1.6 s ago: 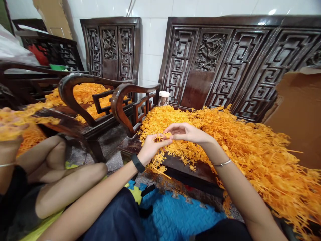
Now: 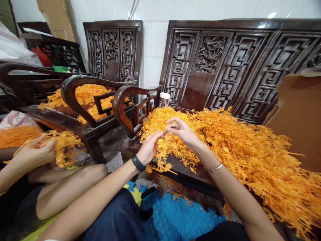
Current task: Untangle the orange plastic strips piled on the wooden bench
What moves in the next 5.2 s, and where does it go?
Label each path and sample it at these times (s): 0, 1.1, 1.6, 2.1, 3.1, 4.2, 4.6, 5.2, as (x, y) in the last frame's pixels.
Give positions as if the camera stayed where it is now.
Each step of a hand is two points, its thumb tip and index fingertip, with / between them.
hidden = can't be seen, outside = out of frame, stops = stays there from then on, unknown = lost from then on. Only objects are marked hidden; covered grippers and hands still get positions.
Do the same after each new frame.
orange plastic branched sprig: (162, 155) (160, 158) (156, 168) (156, 165) (156, 160) (155, 159) (156, 159) (162, 165)
left hand: (165, 132)/(164, 138) (168, 133)/(167, 133) (168, 147)/(170, 151) unknown
right hand: (166, 129)/(168, 125) (166, 127)/(169, 129) (174, 138)/(172, 137) (180, 121)/(177, 121) (167, 134)/(163, 132) (169, 136)/(165, 132) (167, 139)/(170, 137) (177, 138)/(175, 141)

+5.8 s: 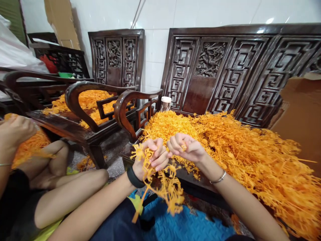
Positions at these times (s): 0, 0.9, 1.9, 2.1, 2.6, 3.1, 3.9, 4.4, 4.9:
orange plastic branched sprig: (160, 181) (161, 161) (158, 166) (158, 168) (158, 172) (162, 173) (160, 170) (153, 186) (147, 190)
left hand: (165, 150)/(158, 158) (168, 143)/(168, 138) (167, 138)/(161, 138) (168, 140)/(166, 137) (171, 142)/(174, 143) (168, 134)/(174, 133) (166, 139)/(168, 143) (125, 175)/(135, 166) unknown
right hand: (183, 150)/(182, 149) (176, 127)/(175, 119) (167, 133)/(168, 132) (167, 135)/(168, 134) (170, 137)/(173, 136) (168, 128)/(171, 129) (178, 117)/(179, 116) (157, 177)/(165, 180) (151, 180)/(156, 181)

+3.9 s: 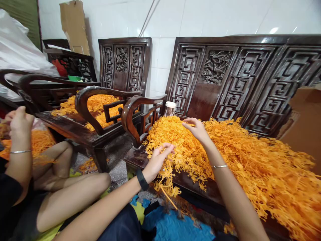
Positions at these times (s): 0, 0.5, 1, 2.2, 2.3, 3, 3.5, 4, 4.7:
orange plastic branched sprig: (166, 179) (159, 196) (153, 200) (166, 180) (163, 183) (155, 190) (150, 184) (151, 187) (165, 182)
left hand: (173, 146)/(174, 150) (130, 182)/(140, 173) unknown
right hand: (184, 124)/(184, 123) (164, 187)/(172, 191) (157, 190)/(162, 190) (180, 129)/(181, 129) (178, 128)/(179, 128) (194, 124)/(197, 122) (168, 142)/(166, 142) (165, 150)/(167, 152) (168, 133)/(171, 135)

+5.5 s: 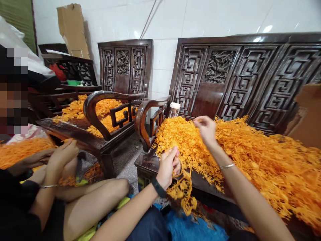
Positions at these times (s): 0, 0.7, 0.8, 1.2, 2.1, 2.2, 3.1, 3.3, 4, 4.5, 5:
orange plastic branched sprig: (183, 189) (177, 191) (177, 190) (182, 192) (182, 189) (183, 191) (191, 190) (190, 185) (188, 179) (188, 183) (186, 172)
left hand: (177, 145)/(177, 155) (182, 151)/(178, 166) (183, 152)/(179, 165) (185, 151)/(184, 167) (182, 150)/(189, 161) (185, 152)/(192, 161) (190, 157)/(184, 148) (192, 158)/(185, 146) (190, 159)/(189, 158) (188, 156)/(187, 162) (188, 146)/(187, 150)
right hand: (192, 124)/(194, 123) (183, 141)/(177, 139) (182, 151)/(179, 149) (199, 125)/(203, 126) (187, 140)/(179, 136) (184, 152)/(179, 150) (190, 163)/(189, 156) (188, 159)/(185, 152) (192, 153)/(185, 139) (189, 154)/(185, 143) (188, 140)/(192, 140)

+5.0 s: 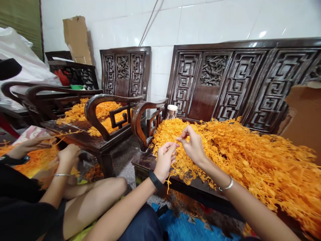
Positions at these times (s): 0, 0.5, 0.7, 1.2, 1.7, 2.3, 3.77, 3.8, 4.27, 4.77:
orange plastic branched sprig: (178, 167) (174, 162) (186, 189) (177, 179) (197, 180) (190, 176) (186, 175) (187, 175) (192, 166) (187, 164)
left hand: (179, 144)/(179, 147) (174, 143)/(176, 147) (185, 157)/(189, 163) (180, 153)/(182, 155) (178, 152)/(179, 146) (152, 142)/(181, 141) (191, 184)/(191, 188) (192, 184)/(191, 187) (197, 170)/(192, 176) (195, 165)/(193, 172)
right hand: (180, 138)/(183, 138) (182, 126)/(186, 128) (206, 110)/(214, 107) (192, 127)/(194, 125) (184, 149)/(184, 151) (190, 155)/(187, 147) (213, 156)/(215, 157) (214, 155)/(215, 157) (218, 141)/(221, 141) (223, 119)/(228, 122)

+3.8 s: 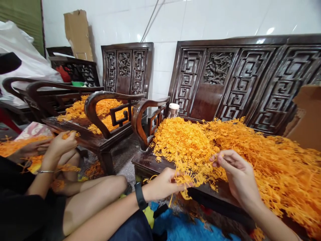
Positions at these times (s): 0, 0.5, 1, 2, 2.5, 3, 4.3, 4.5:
orange plastic branched sprig: (188, 176) (193, 168) (189, 165) (175, 175) (174, 172) (173, 172) (169, 167) (169, 165)
left hand: (193, 186)/(192, 189) (199, 172)/(193, 178) (197, 167)/(194, 173) (189, 171)/(186, 175) (188, 173)/(177, 165) (185, 165)/(182, 161) (180, 159)/(177, 154) (179, 161)/(174, 151)
right hand: (217, 157)/(218, 159) (221, 142)/(224, 142) (227, 119)/(232, 122) (187, 144)/(184, 147) (187, 164)/(185, 160) (186, 157)/(187, 161) (180, 160)/(175, 150) (181, 161)/(178, 153)

